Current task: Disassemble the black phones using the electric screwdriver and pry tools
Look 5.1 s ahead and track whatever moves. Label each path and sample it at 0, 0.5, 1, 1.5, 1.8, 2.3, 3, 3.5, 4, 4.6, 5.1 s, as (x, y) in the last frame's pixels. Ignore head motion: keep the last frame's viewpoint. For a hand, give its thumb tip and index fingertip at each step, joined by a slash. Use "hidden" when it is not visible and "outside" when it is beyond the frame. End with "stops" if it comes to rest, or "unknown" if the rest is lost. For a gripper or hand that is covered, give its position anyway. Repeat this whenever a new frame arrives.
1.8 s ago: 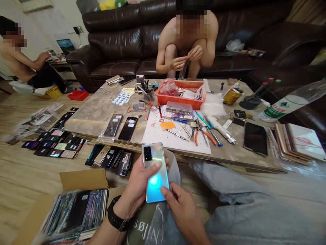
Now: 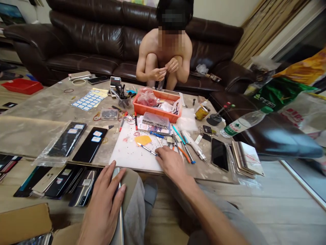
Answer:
iridescent silver-blue phone: (118, 208) (117, 201) (117, 200) (118, 202) (119, 208) (120, 225) (116, 225) (114, 223) (116, 223) (117, 224) (119, 221)
small cream-colored pry tool: hidden hidden hidden (186, 147) (186, 161) (176, 190) (154, 224) outside outside stops
left hand: (122, 188)/(125, 170) (122, 188)/(126, 172) (122, 188)/(126, 173) (123, 189)/(127, 175) (126, 194)/(129, 180) (128, 202)/(133, 187) (122, 207)/(130, 188) (127, 213)/(128, 190) (129, 212)/(130, 190) (130, 212)/(130, 191) (132, 211)/(131, 191)
right hand: (159, 156)/(156, 153) (172, 144)/(169, 143) (180, 140)/(175, 137) (186, 146)/(184, 143) (185, 163)/(182, 152) (177, 192)/(174, 174) (151, 242)/(150, 217) outside outside outside outside

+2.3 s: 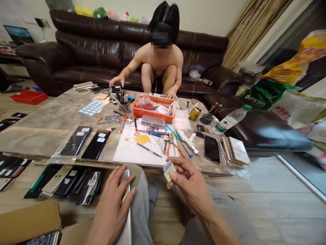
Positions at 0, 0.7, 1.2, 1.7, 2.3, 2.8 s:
small cream-colored pry tool: (169, 171) (153, 203) (144, 222) (143, 228) stops
left hand: (132, 188)/(136, 176) (127, 192)/(133, 177) (131, 196)/(131, 178) (133, 196)/(133, 179) stops
right hand: (169, 171)/(168, 160) (151, 215)/(151, 199) (138, 222)/(136, 232) (135, 226)/(136, 241) (137, 226)/(137, 241) (139, 226)/(138, 240)

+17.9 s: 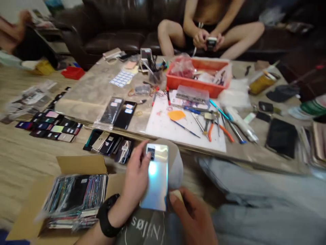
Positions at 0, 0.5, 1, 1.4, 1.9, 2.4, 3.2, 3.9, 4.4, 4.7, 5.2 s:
iridescent silver-blue phone: (155, 177) (158, 178) (158, 177) (159, 177) (159, 177) (160, 179) (160, 177) (163, 175) stops
small cream-colored pry tool: hidden (177, 210) (179, 209) (178, 206) (178, 207) (182, 206) (179, 207) (180, 202) (180, 201) stops
left hand: (150, 155)/(149, 143) (165, 167)/(154, 146) (166, 167)/(156, 146) (167, 166)/(157, 146) (166, 166)/(157, 146) (160, 163)/(156, 147) (167, 168)/(152, 145) (169, 166)/(156, 144) stops

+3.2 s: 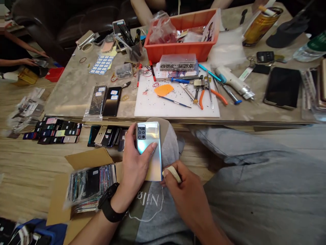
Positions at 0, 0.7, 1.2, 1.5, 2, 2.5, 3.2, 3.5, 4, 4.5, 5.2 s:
iridescent silver-blue phone: (150, 151) (152, 149) (152, 149) (152, 149) (151, 147) (151, 146) (142, 162) (143, 162) (144, 162) (149, 163) (151, 160)
small cream-colored pry tool: (172, 174) (173, 169) (173, 168) (173, 168) (173, 166) (173, 166) (171, 138) (169, 137) (168, 138) (169, 138) (169, 134)
left hand: (155, 141)/(137, 123) (157, 139)/(141, 121) (157, 140)/(142, 121) (157, 140)/(143, 121) (157, 138)/(142, 119) (157, 138)/(142, 120) (148, 151)/(139, 129) (148, 150)/(139, 130) (149, 149)/(139, 129) (156, 147)/(142, 129) (157, 144)/(144, 128)
right hand: (167, 170)/(167, 179) (167, 164)/(167, 173) (167, 164)/(169, 174) (167, 165)/(168, 174) (168, 162)/(167, 170) (168, 161)/(167, 170) (168, 133)/(167, 141) (166, 132)/(167, 144) (166, 134)/(166, 144) (167, 134)/(171, 145) (167, 131)/(167, 139)

